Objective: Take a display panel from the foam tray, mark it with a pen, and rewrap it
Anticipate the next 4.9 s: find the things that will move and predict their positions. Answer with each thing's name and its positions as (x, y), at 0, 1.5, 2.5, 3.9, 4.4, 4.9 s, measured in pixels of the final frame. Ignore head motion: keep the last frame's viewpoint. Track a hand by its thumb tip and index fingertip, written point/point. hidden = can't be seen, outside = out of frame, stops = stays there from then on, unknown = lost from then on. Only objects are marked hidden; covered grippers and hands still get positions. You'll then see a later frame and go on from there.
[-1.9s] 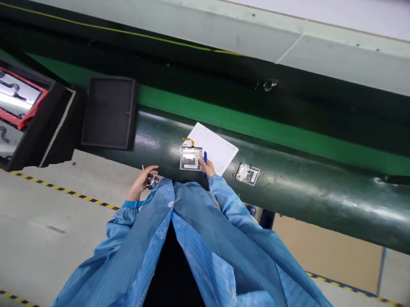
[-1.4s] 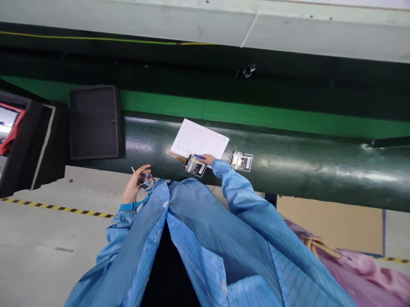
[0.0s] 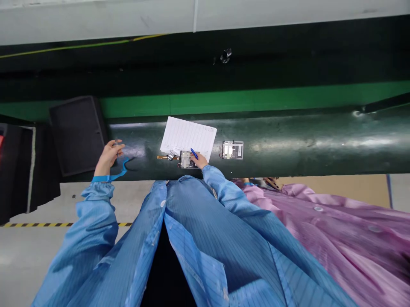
blue pen: (194, 154) (213, 170) (185, 166) (209, 263) (234, 281) outside
left hand: (123, 145)/(122, 142) (161, 147)/(158, 140) (178, 165)/(182, 162) (206, 261)/(203, 258) unknown
right hand: (191, 158)/(190, 156) (213, 166)/(208, 161) (192, 168)/(190, 168) unknown

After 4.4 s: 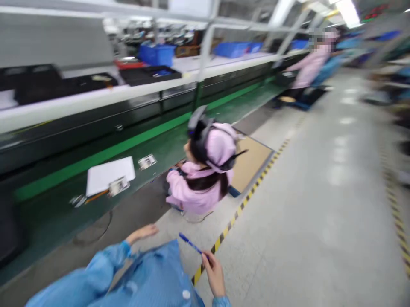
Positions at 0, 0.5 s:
blue pen: (191, 244) (271, 260)
right hand: (202, 254)/(199, 254) (285, 255)/(270, 253)

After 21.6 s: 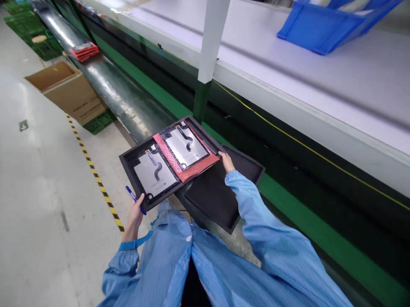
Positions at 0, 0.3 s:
blue pen: (135, 199) (129, 172)
left hand: (143, 193)/(143, 188) (138, 171)/(140, 164)
right hand: (220, 151)/(217, 150) (204, 148)/(203, 142)

